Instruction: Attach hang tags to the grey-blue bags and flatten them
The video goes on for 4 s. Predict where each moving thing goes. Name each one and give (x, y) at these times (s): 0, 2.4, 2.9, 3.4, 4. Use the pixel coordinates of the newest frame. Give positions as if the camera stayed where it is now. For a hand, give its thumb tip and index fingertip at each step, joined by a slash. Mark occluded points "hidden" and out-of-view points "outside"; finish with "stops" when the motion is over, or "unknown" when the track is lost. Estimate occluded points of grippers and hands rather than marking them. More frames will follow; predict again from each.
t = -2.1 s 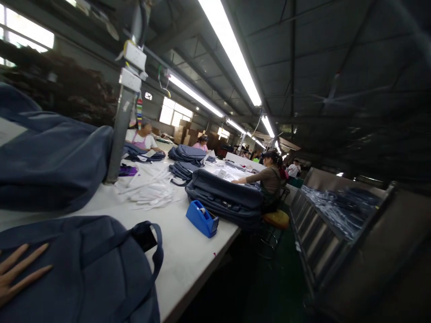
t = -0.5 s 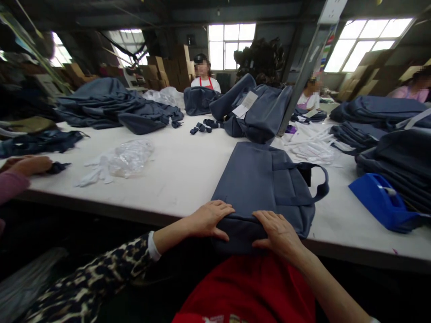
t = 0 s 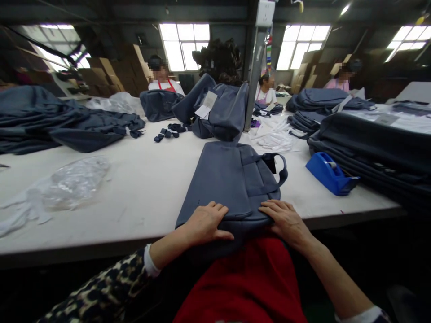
grey-blue bag with handles and hang tags: (228, 193) (250, 199) (232, 195) (215, 190) (219, 200)
left hand: (231, 239)/(227, 216) (217, 209)/(225, 207) unknown

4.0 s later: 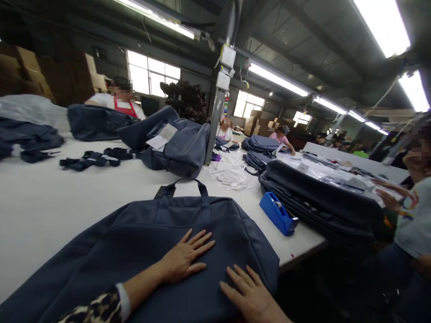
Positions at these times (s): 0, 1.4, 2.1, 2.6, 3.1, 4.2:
grey-blue bag with handles and hang tags: (158, 274) (186, 230) (194, 225) (198, 224) (189, 222) (167, 244)
left hand: (205, 267)/(216, 243) (227, 248)/(232, 228) (224, 248)/(228, 232) unknown
right hand: (233, 302)/(219, 277) (228, 210)/(232, 216) (218, 210)/(224, 203) (220, 208)/(224, 203) (208, 204)/(211, 192) (176, 215)/(173, 204)

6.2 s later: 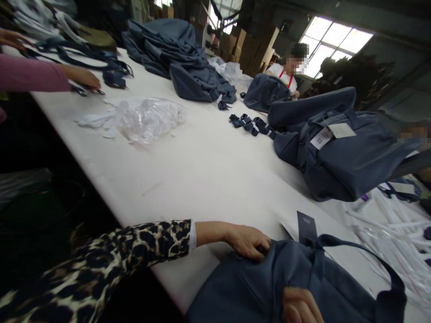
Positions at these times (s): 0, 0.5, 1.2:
grey-blue bag with handles and hang tags: (296, 296) (286, 291) (283, 292)
left hand: (261, 262)/(261, 268) (266, 272)/(264, 269) (270, 250)/(256, 254)

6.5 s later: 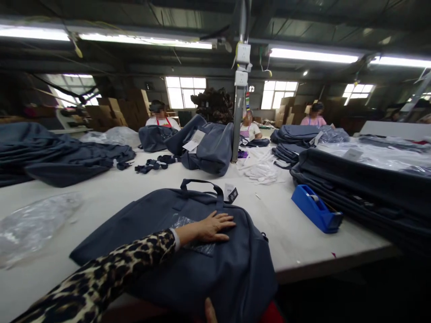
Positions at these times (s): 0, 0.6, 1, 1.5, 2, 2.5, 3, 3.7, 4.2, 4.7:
grey-blue bag with handles and hang tags: (185, 249) (200, 220) (214, 207) (202, 222) (182, 234) (180, 238) (186, 220) (181, 224) (186, 215) (186, 212)
left hand: (229, 239)/(237, 224) (242, 209)/(239, 207) (239, 209)/(234, 209) (242, 214)/(240, 209) (234, 209)/(240, 203) (223, 243)/(227, 221) (190, 190)/(190, 192) (181, 194)/(186, 192) (181, 198)/(185, 195) (181, 197)/(188, 193)

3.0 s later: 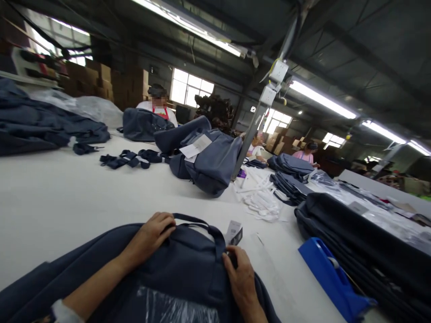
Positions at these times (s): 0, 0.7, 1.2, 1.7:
grey-blue bag with handles and hang tags: (162, 283) (152, 302) (163, 270) (167, 269)
left hand: (180, 222)/(180, 224) (165, 227)/(173, 223) (162, 231)/(168, 226) (164, 233)/(176, 226)
right hand: (226, 253)/(229, 249) (225, 280)/(224, 291) (228, 260)/(227, 255) (220, 270)/(233, 274)

